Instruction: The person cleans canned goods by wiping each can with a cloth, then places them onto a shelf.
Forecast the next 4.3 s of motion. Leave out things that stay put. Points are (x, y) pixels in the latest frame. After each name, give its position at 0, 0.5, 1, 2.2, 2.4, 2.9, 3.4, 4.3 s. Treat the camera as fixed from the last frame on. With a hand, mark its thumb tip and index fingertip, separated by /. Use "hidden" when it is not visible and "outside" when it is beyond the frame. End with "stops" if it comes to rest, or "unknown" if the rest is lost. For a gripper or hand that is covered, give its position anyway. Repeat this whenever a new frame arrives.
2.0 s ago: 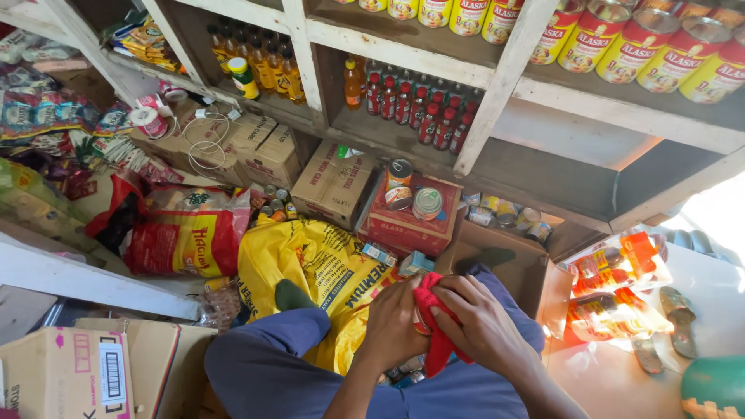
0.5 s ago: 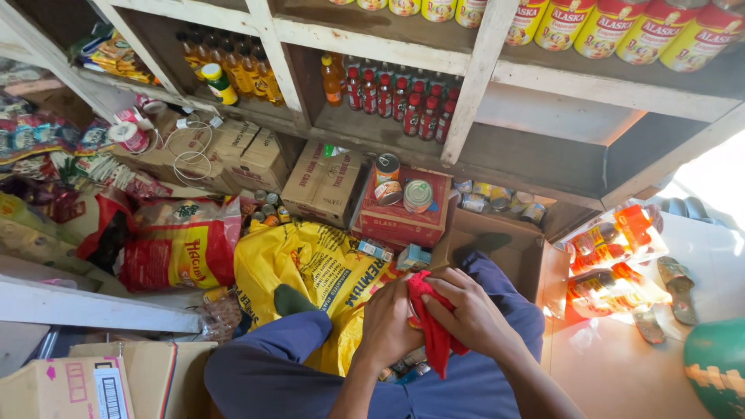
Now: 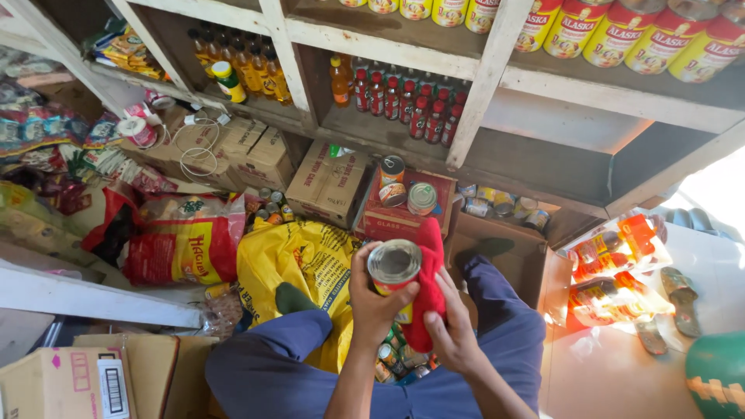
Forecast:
red and yellow Alaska milk can: (396, 277) (376, 276) (380, 283) (406, 293) (394, 274) (405, 290) (408, 287) (391, 268)
red cloth: (427, 285) (408, 295) (411, 306) (439, 278) (423, 308) (437, 291) (441, 317) (429, 338)
left hand: (417, 287)/(385, 248) (380, 275)/(359, 253) (357, 265)/(371, 246) (393, 277)/(402, 259) (380, 262)/(390, 250) (408, 284)/(404, 256) (399, 273)/(400, 252) (378, 251)/(383, 231)
right hand: (434, 306)/(438, 269) (393, 337)/(398, 298) (413, 318)/(417, 276) (436, 276)/(429, 246) (422, 317)/(428, 279) (440, 283)/(428, 261) (443, 306)/(451, 287) (426, 321)/(434, 305)

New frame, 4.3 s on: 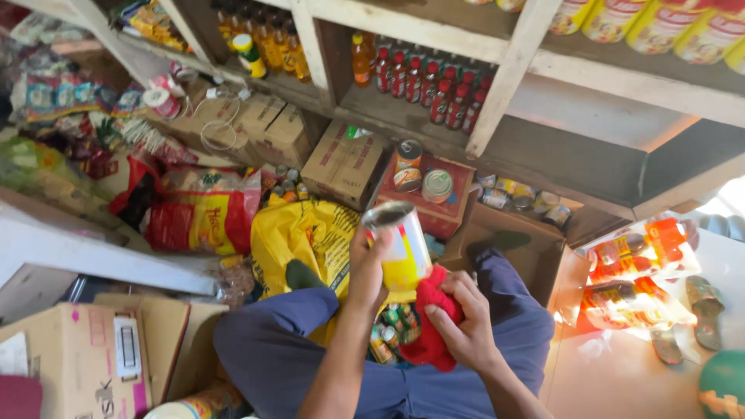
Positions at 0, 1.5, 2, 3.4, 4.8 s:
red and yellow Alaska milk can: (398, 247) (392, 224) (414, 241) (415, 263) (451, 279)
red cloth: (432, 320) (453, 312) (493, 280) (467, 260) (472, 282)
left hand: (386, 229)/(393, 209) (355, 204)/(389, 199) (439, 258)/(404, 212) (442, 283)/(418, 235) (461, 305)/(431, 240)
right hand: (431, 303)/(440, 287) (455, 284)/(460, 279) (506, 267)/(511, 258) (471, 247)/(464, 226) (491, 262)/(475, 235)

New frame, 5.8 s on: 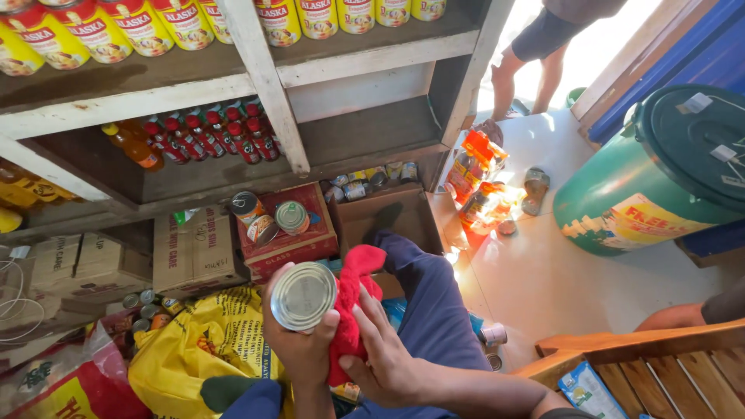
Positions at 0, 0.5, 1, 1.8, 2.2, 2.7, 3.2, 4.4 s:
red and yellow Alaska milk can: (306, 299) (327, 305) (337, 308) (272, 300) (283, 304) (298, 316) (286, 273) (242, 247)
red cloth: (353, 303) (362, 293) (362, 282) (310, 307) (321, 305) (342, 321) (320, 282) (271, 257)
left hand: (337, 309)/(290, 269) (333, 320)/(311, 275) (347, 321)/(327, 278) (280, 299)/(265, 281) (275, 300)/(275, 283) (263, 306)/(274, 293) (251, 270)/(264, 258) (229, 246)/(237, 232)
right hand: (347, 353)/(357, 300) (369, 289)/(342, 260) (349, 254)/(320, 250) (317, 323)/(312, 277) (323, 296)/(310, 271) (323, 288)/(306, 280) (310, 259)/(299, 238) (252, 265)/(264, 240)

